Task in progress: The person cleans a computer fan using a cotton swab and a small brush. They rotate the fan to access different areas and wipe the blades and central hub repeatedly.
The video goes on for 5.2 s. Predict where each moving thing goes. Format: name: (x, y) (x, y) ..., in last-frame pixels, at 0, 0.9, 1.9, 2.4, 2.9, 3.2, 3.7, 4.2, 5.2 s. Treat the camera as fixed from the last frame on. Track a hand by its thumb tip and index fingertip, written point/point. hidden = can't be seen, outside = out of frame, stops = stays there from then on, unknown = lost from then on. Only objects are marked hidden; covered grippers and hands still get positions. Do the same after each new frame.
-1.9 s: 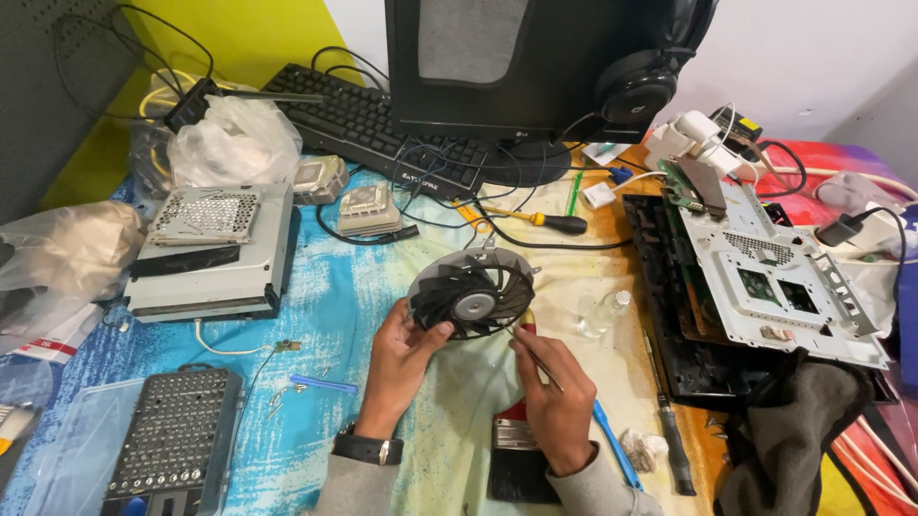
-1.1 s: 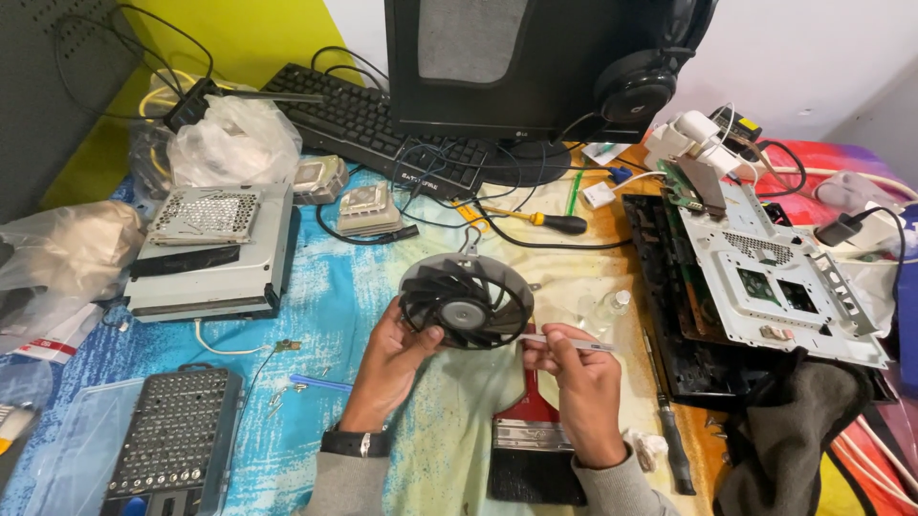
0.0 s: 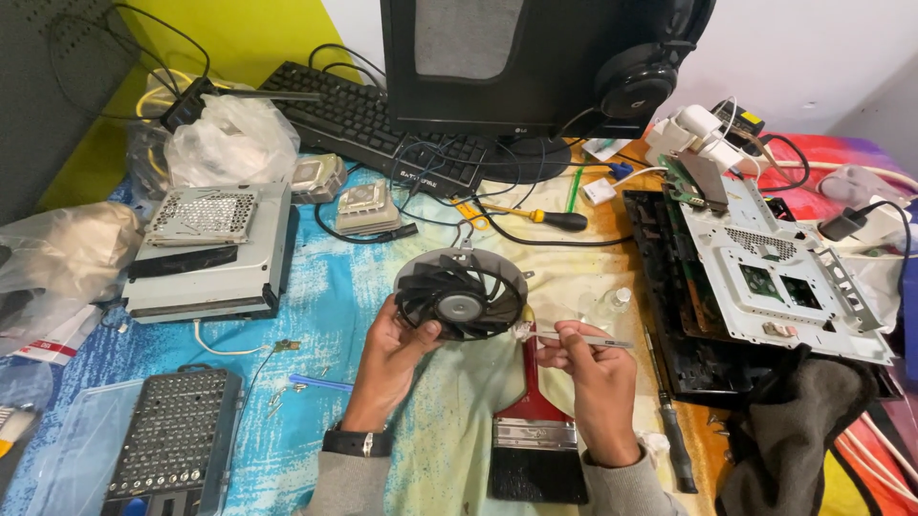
round black cooling fan: (460, 298) (468, 301) (463, 299) (464, 296) (478, 312) (483, 317) (489, 322) (476, 311) (479, 312)
left hand: (436, 326)/(425, 289) (444, 328)/(437, 296) (439, 327)/(429, 294) (440, 325)/(430, 296) (450, 334)/(444, 301) (454, 336)/(449, 301) (459, 340)/(456, 307) (447, 334)/(443, 304) (451, 335)/(447, 304)
right hand: (565, 327)/(550, 336) (569, 325)/(550, 339) (562, 331)/(545, 345) (573, 325)/(557, 334) (569, 327)/(558, 327) (556, 328)/(544, 332) (551, 336)/(556, 339) (572, 328)/(594, 332) (570, 324)/(584, 338)

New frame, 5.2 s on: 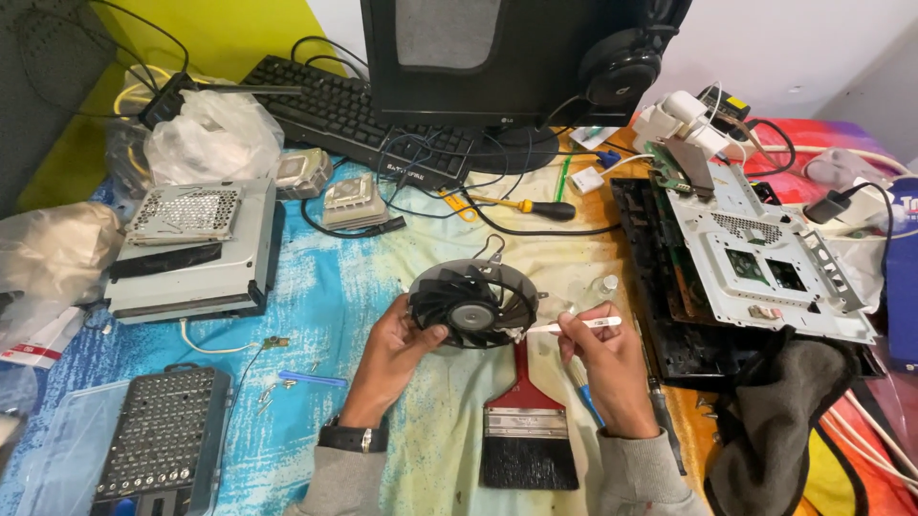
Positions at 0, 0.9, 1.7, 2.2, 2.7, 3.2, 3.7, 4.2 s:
round black cooling fan: (472, 305) (471, 294) (437, 273) (430, 270) (477, 295) (469, 294) (467, 326) (466, 328)
metal tweezers: (571, 325) (565, 330) (526, 338) (516, 342) (555, 329) (553, 330) (565, 327) (555, 332)
small cotton wad: (515, 333) (508, 314) (473, 349) (469, 340) (511, 313) (494, 315) (504, 317) (498, 330)
left hand: (445, 329)/(440, 298) (448, 320)/(435, 293) (424, 305)/(405, 287) (414, 304)/(397, 285) (453, 321)/(439, 292) (448, 317)/(433, 289) (433, 319)/(430, 316) (498, 351)/(481, 295)
right hand: (564, 314)/(578, 329) (556, 315)/(571, 327) (514, 348)/(517, 330) (507, 353)/(507, 339) (541, 327)/(545, 314) (544, 325)/(542, 318) (560, 318)/(548, 323) (552, 323)/(551, 321)

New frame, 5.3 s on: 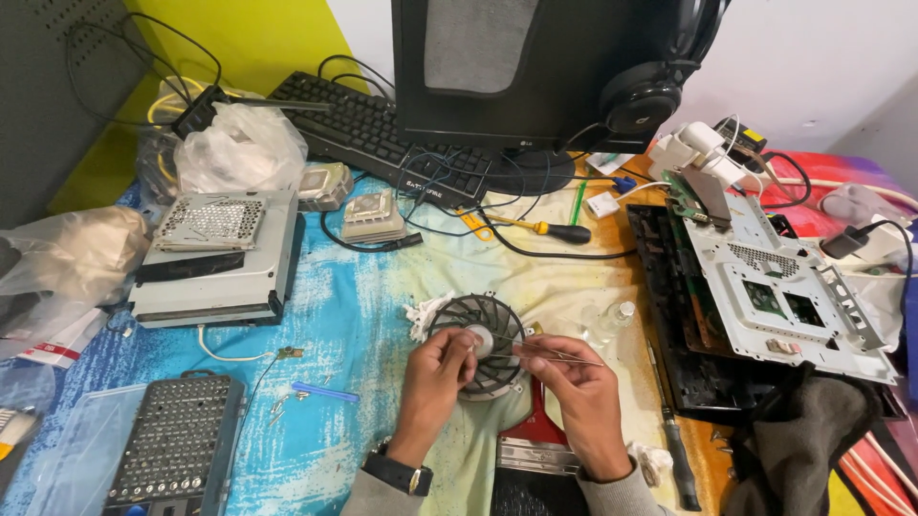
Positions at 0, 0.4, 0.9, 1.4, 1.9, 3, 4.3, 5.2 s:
round black cooling fan: (478, 345) (478, 345) (478, 345) (478, 345) (478, 345) (478, 345) (471, 343) (470, 325)
metal tweezers: (554, 358) (540, 363) (542, 360) (541, 361) (542, 366) (532, 369) (560, 345) (552, 343)
small cotton wad: (472, 341) (472, 341) (472, 338) (474, 341) (480, 350) (479, 353) (507, 339) (499, 336)
left hand: (470, 339)/(483, 344) (476, 344)/(472, 336) (473, 338)/(488, 347) (468, 338)/(478, 340) (478, 346)/(486, 345) (479, 351)/(480, 356) (448, 340)/(404, 322) (455, 327)/(432, 310)
right hand: (531, 359)/(527, 352) (524, 365)/(520, 353) (530, 361)/(524, 355) (523, 365)/(522, 353) (520, 371)/(520, 358) (513, 379)/(512, 363) (551, 340)/(545, 339) (548, 342)/(546, 347)

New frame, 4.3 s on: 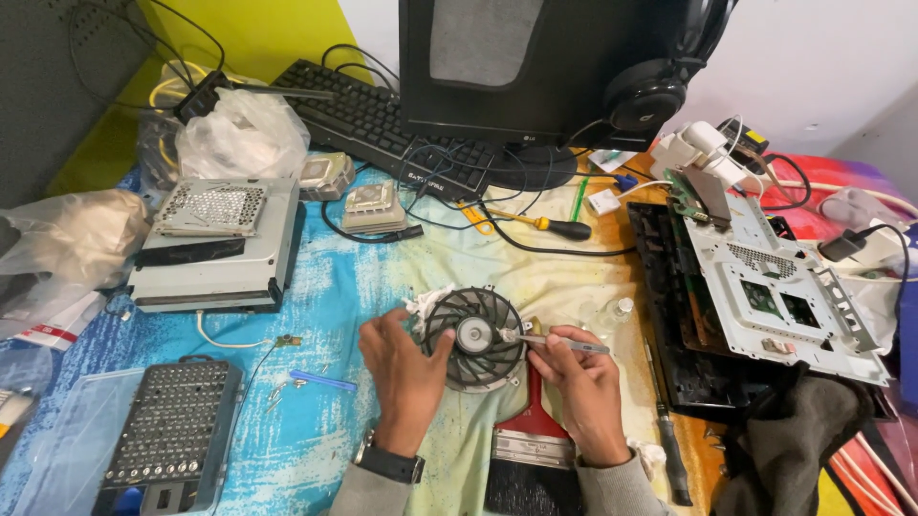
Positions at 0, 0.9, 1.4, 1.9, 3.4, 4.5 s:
round black cooling fan: (473, 338) (473, 321) (472, 322) (458, 300) (463, 299) (475, 298)
metal tweezers: (562, 343) (555, 340) (564, 339) (571, 346) (534, 343) (548, 356)
small cotton wad: (509, 335) (502, 332) (513, 331) (515, 329) (490, 317) (514, 316)
left hand: (450, 335)/(406, 316) (458, 323)/(435, 305) (463, 348)/(436, 299) (454, 326)/(416, 286) (463, 331)/(444, 313) (472, 332)/(452, 332)
right hand: (554, 337)/(547, 336) (551, 339)/(549, 345) (551, 337)/(547, 331) (558, 341)/(556, 333) (529, 333)/(515, 328) (534, 349)/(527, 332)

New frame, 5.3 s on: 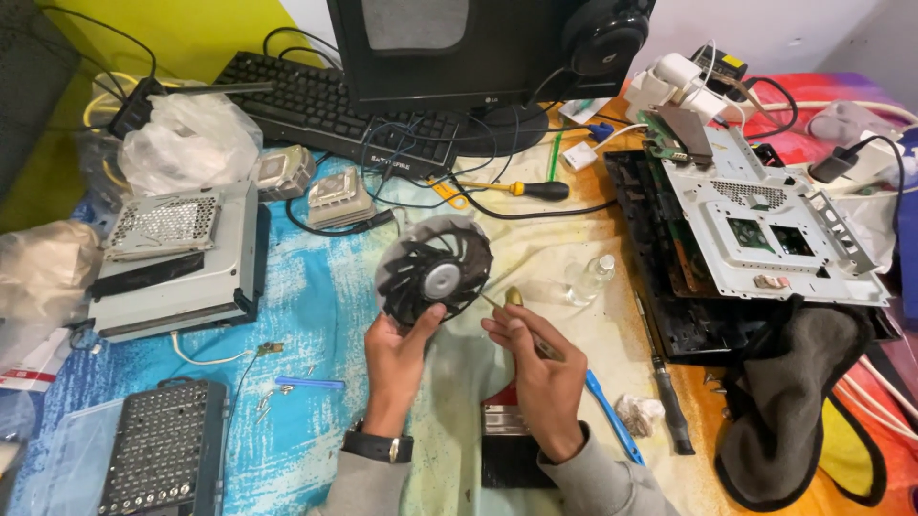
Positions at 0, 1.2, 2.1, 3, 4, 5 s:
round black cooling fan: (436, 274) (419, 275) (399, 267) (464, 290) (452, 282) (454, 282)
metal tweezers: (519, 328) (547, 319) (562, 308) (534, 330) (517, 327) (531, 328)
small cotton wad: hidden hidden (514, 279) (498, 297) (481, 296) (493, 287)
left hand: (439, 308)/(428, 298) (407, 308)/(420, 279) (409, 311)/(403, 270) (464, 320)/(450, 291) (449, 316)/(445, 297) (450, 317)/(445, 308)
right hand: (513, 322)/(502, 306) (520, 322)/(520, 296) (551, 303)/(548, 289) (526, 320)/(519, 302) (505, 324)/(494, 305) (523, 319)/(512, 303)

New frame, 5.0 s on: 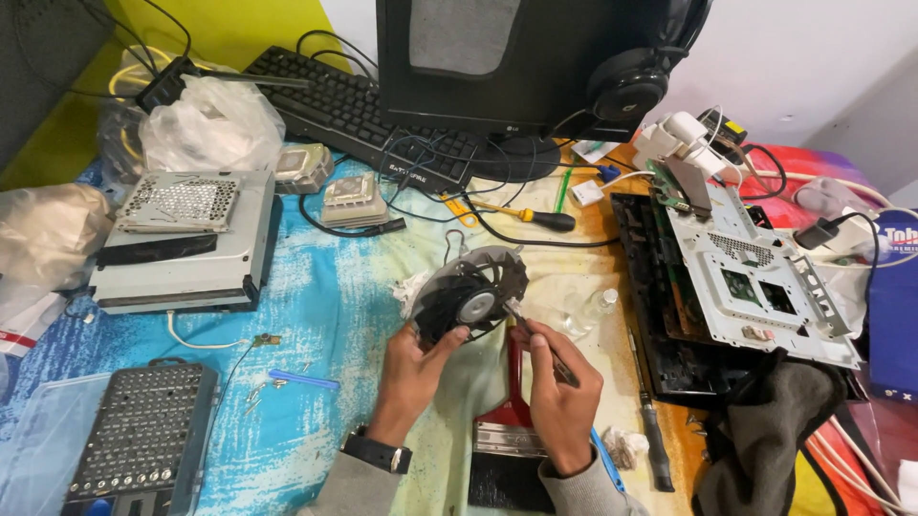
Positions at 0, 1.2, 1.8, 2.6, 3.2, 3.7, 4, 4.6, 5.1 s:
round black cooling fan: (469, 297) (472, 304) (481, 306) (458, 319) (462, 340) (470, 341) stops
metal tweezers: (544, 348) (534, 349) (544, 353) (561, 336) (556, 338) (521, 356) stops
small cotton wad: (511, 305) (506, 319) (511, 318) (515, 302) (511, 303) (475, 327) (472, 327) (462, 315) (469, 324)
left hand: (464, 330)/(455, 320) (463, 334)/(457, 321) (473, 334)/(462, 319) (450, 337)/(448, 329) (439, 325)/(406, 331) (487, 337)/(474, 306) (469, 327)/(470, 315) (454, 319)/(458, 307) (462, 320)/(470, 308)
right hand: (537, 339)/(527, 323) (519, 347)/(510, 329) (533, 336)/(521, 326) (555, 326)/(543, 321) (544, 328)/(531, 316) (504, 360)/(494, 341) (499, 361)/(492, 336) (510, 351)/(503, 334) (511, 352)/(499, 336)

